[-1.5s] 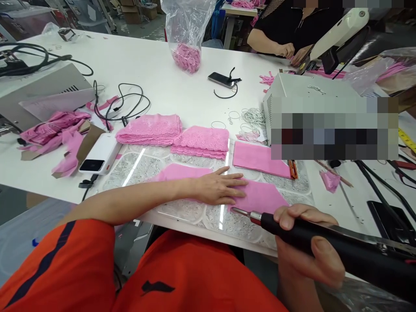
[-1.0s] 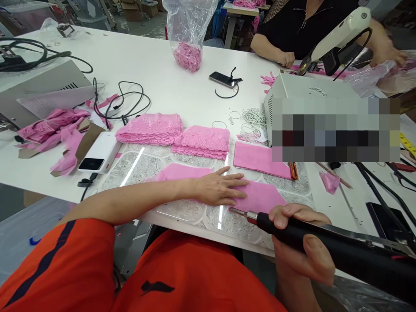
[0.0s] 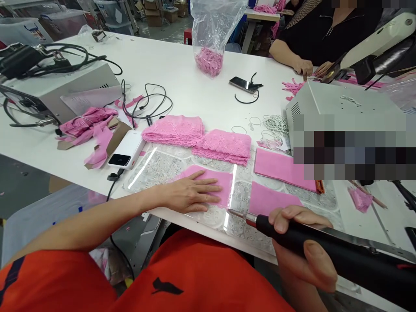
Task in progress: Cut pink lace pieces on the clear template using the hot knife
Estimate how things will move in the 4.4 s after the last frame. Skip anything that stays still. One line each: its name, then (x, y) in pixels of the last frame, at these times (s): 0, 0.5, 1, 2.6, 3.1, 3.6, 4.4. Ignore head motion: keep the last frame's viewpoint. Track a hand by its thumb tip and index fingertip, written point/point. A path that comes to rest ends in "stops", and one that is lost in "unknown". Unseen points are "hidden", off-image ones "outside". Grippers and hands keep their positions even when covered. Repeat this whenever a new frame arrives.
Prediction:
black-handled hot knife: (335, 250) (327, 246) (329, 246) hidden hidden hidden (292, 223)
left hand: (206, 211)/(219, 202) (208, 218)/(223, 206) (208, 221)/(224, 205) (176, 192)/(188, 184) (166, 181)/(177, 184) (168, 180)/(172, 184) (173, 173)/(181, 174)
right hand: (308, 241)/(300, 222) (302, 239)/(295, 220) (302, 236)/(294, 217) unknown

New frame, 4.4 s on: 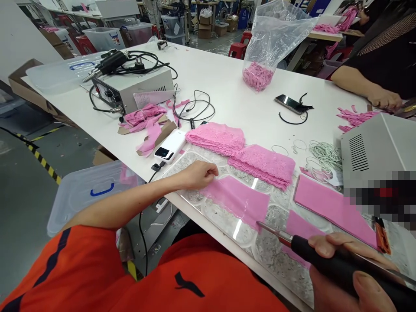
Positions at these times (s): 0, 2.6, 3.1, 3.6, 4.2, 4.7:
black-handled hot knife: (359, 276) hidden hidden hidden (263, 207) (243, 197)
left hand: (209, 176)/(215, 179) (206, 188)/(206, 190) (197, 183)/(207, 190) (204, 189)/(204, 192) (202, 186)/(206, 192) (192, 180)/(205, 190)

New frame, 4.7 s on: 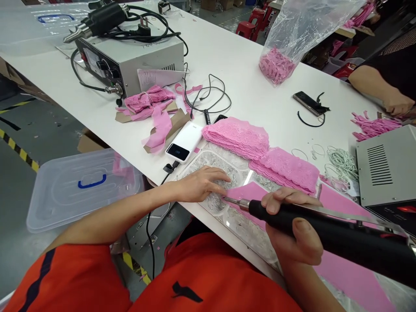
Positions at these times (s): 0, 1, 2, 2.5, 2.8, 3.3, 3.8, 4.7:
black-handled hot knife: (315, 230) (317, 218) (362, 208) (356, 205) (398, 219) outside outside outside
left hand: (210, 184)/(226, 197) (211, 186)/(223, 195) (241, 198)/(251, 197) (242, 199)/(248, 198) (234, 203)/(242, 200) (264, 222)/(268, 218) (267, 229)/(273, 224) (287, 261)/(293, 250)
right hand: (295, 219)/(289, 201) (294, 205)/(293, 195) (333, 190)/(333, 183) (329, 189)/(330, 185) (362, 198)/(364, 191) outside (415, 237)/outside outside

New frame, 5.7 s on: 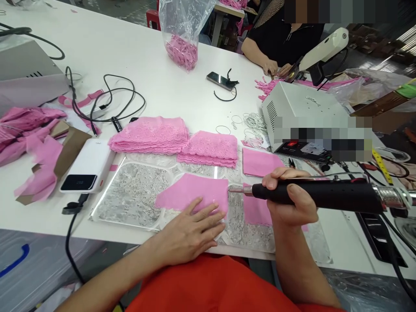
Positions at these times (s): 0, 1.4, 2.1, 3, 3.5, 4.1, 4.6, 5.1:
black-handled hot knife: (312, 194) (312, 202) (280, 184) (256, 178) (249, 175) (223, 177) (223, 180) (211, 184)
left hand: (217, 243)/(226, 227) (217, 244)/(225, 228) (174, 214)/(183, 203) (165, 220)/(174, 208) (161, 224)/(168, 211) (159, 227)/(165, 212) (159, 229)/(163, 214) (157, 230)/(161, 215)
right hand: (289, 187)/(283, 180) (287, 198)/(280, 191) (257, 174)/(257, 170) (236, 169)/(236, 165) (229, 168)/(228, 163) (204, 171)/(205, 166) (201, 175)/(202, 171) (191, 180)/(192, 177)

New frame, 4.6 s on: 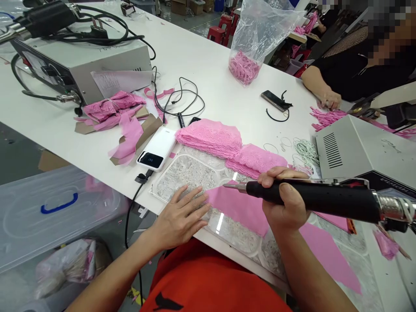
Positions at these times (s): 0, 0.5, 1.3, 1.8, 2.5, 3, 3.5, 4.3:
black-handled hot knife: (309, 197) (294, 196) (324, 204) outside outside outside outside outside
left hand: (204, 219)/(211, 207) (202, 219)/(209, 207) (199, 215)/(208, 206) (285, 252)/(289, 242) (296, 257)/(300, 241) (297, 266)/(299, 250) (291, 270)/(296, 255) (288, 270)/(295, 256)
right hand: (278, 184)/(279, 181) (267, 185)/(269, 183) (297, 192)/(295, 183) outside/(415, 235) (404, 235)/(404, 228) outside outside/(407, 245) outside

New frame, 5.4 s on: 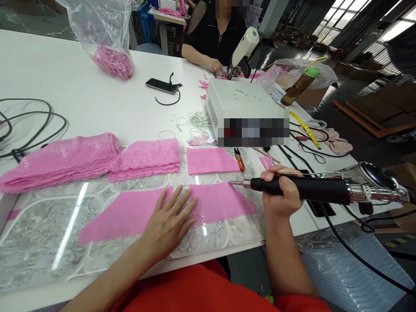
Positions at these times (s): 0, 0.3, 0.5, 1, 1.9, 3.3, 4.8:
black-handled hot knife: (299, 188) (299, 187) (300, 188) (286, 186) (267, 185) (314, 196) (355, 219)
right hand: (281, 180)/(280, 175) (280, 180)/(279, 177) (281, 180)/(280, 176) (267, 180)/(266, 175) (249, 178)/(249, 174) (294, 186)/(292, 182) (328, 207)/(325, 201)

